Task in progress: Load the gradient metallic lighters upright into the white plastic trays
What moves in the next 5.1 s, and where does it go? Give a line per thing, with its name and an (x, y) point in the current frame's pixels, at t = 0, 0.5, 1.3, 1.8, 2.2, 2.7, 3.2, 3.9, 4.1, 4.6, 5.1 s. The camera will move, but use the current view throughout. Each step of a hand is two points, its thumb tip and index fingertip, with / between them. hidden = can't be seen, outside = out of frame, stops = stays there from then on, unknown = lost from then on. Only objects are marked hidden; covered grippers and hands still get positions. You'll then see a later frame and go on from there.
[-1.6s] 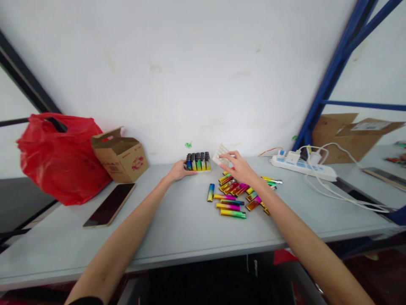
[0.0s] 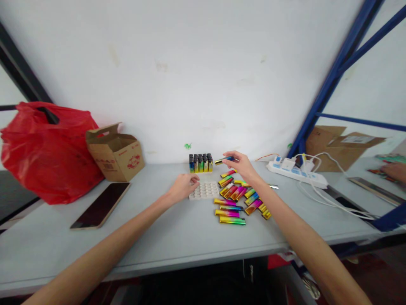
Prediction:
blue-gold lighter: (224, 160) (223, 166) (221, 169) (201, 180) (196, 182) stops
red-gold lighter: (228, 174) (228, 174) (228, 174) (228, 174) (228, 174) (228, 174) (225, 172) (220, 174) (218, 174) (219, 177) (203, 188)
left hand: (199, 183)/(200, 183) (193, 201)/(192, 187) (201, 205)/(197, 190) (200, 206)/(196, 192) (200, 205)/(198, 191) (199, 204)/(192, 193) (199, 204)/(191, 194) (199, 204)/(189, 196) (199, 204)/(189, 196) (199, 204)/(189, 196) (199, 204)/(192, 194)
right hand: (222, 161)/(222, 156) (221, 159)/(219, 164) (215, 166)/(219, 176) (200, 179)/(205, 184) (193, 185)/(199, 186) (220, 171)/(222, 170) (220, 182)/(226, 171) (216, 169)/(217, 172) (215, 167)/(214, 173) (216, 166)/(220, 180) (198, 183)/(204, 185)

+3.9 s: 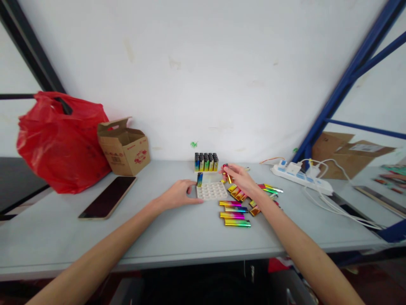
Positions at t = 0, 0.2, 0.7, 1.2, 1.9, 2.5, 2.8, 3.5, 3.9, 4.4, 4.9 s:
red-gold lighter: (227, 174) (225, 173) (226, 176) (209, 186) (201, 180) stops
silver-gold lighter: (244, 171) (244, 171) (244, 171) (244, 171) (244, 171) (243, 172) (242, 172) (230, 167) (227, 170) (228, 173) (210, 181)
right hand: (223, 168)/(224, 172) (222, 166)/(221, 172) (223, 166)/(227, 180) (206, 181)/(210, 183) (201, 182)/(202, 181) (240, 170)/(234, 165) (246, 175)/(242, 171) (231, 164)/(230, 162) (223, 165)/(224, 174) (220, 169)/(225, 178) (205, 181)/(210, 188)

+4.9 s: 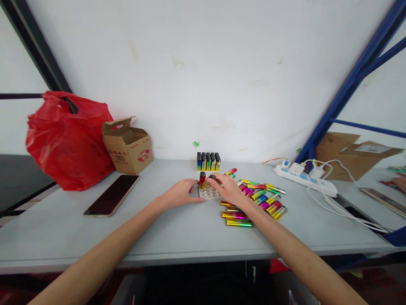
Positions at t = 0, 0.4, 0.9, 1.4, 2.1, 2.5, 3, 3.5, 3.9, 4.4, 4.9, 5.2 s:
silver-gold lighter: (212, 180) (204, 184) (202, 184) (202, 184) (202, 184) (202, 184) (202, 184) (202, 184) (202, 184) (202, 184) hidden hidden
magenta-gold lighter: hidden hidden hidden hidden (262, 185) (251, 188) (239, 173) (225, 168) (226, 174) (216, 180) (207, 185) (203, 187)
right hand: (207, 180)/(212, 188) (203, 185)/(207, 186) (223, 172)/(221, 173) (237, 175)/(232, 173) (255, 187)/(252, 186) (248, 197)/(246, 193) (241, 172)/(238, 173) (218, 165)/(219, 173) (219, 172)/(225, 181) (210, 178)/(216, 185) (204, 186)/(208, 190) (200, 191)/(207, 193)

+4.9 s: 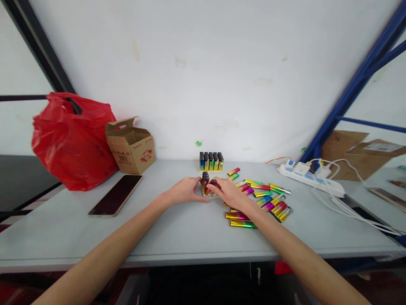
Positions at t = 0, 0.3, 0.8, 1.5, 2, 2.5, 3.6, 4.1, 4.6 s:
green-gold lighter: hidden hidden (259, 172) (248, 166) (232, 172) (230, 177) (208, 188) (209, 190) (204, 188)
right hand: (207, 186)/(211, 190) (203, 191)/(211, 193) (254, 172)/(250, 171) (246, 166)/(247, 162) (229, 166)/(227, 170) (222, 174)/(229, 183) (205, 197)/(213, 195) (248, 165)/(247, 168) (246, 179)/(242, 177)

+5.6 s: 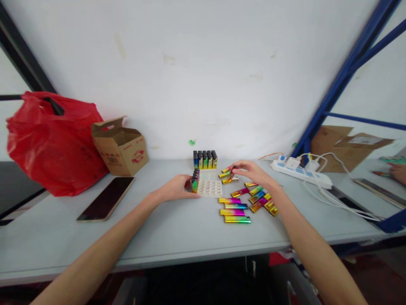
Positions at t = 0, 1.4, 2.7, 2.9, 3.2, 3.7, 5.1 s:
red-gold lighter: (229, 176) (214, 181) (204, 177) stops
silver-gold lighter: hidden hidden (229, 181) (229, 179) (233, 168) (224, 172) (205, 179)
right hand: (233, 171)/(231, 170) (209, 172)/(217, 180) (236, 182)/(234, 180) (234, 180)/(233, 177) (233, 162)/(232, 163) (219, 168)/(227, 179) (203, 180)/(206, 180)

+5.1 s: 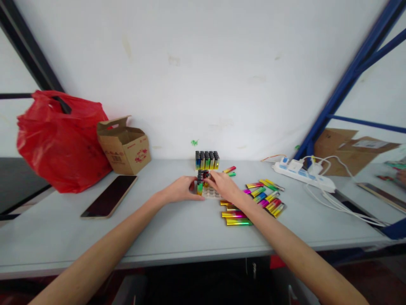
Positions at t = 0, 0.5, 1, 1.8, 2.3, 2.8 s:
green-gold lighter: (200, 188) (200, 188) (200, 188) (197, 185) (194, 185) (190, 185)
silver-gold lighter: (207, 180) (207, 180) (207, 180) (204, 179) (201, 179) (198, 179)
green-gold lighter: (239, 221) (239, 221) (239, 221) (239, 221) (232, 216) (234, 196)
magenta-gold lighter: (233, 214) (233, 214) (233, 214) (233, 214) (233, 210) (237, 193)
blue-gold lighter: (237, 208) (237, 208) (237, 208) (237, 208) (233, 204) (237, 189)
magenta-gold lighter: (231, 202) (231, 202) (231, 202) (231, 202) (229, 199) (234, 184)
red-gold lighter: (230, 169) (230, 169) (237, 179) (234, 181) (234, 181) (233, 177)
green-gold lighter: (231, 175) (231, 175) (232, 181) (232, 185) (232, 185) (235, 180)
left hand: (206, 199)/(198, 189) (206, 199)/(198, 189) (206, 200)/(198, 189) (202, 197)/(195, 188) (199, 196)/(192, 187) (196, 197)/(189, 188)
right hand: (205, 180)/(208, 180) (229, 171)/(225, 167) (235, 180)/(232, 177) (267, 181)/(260, 174) (231, 213)/(229, 192) (236, 194)/(235, 181)

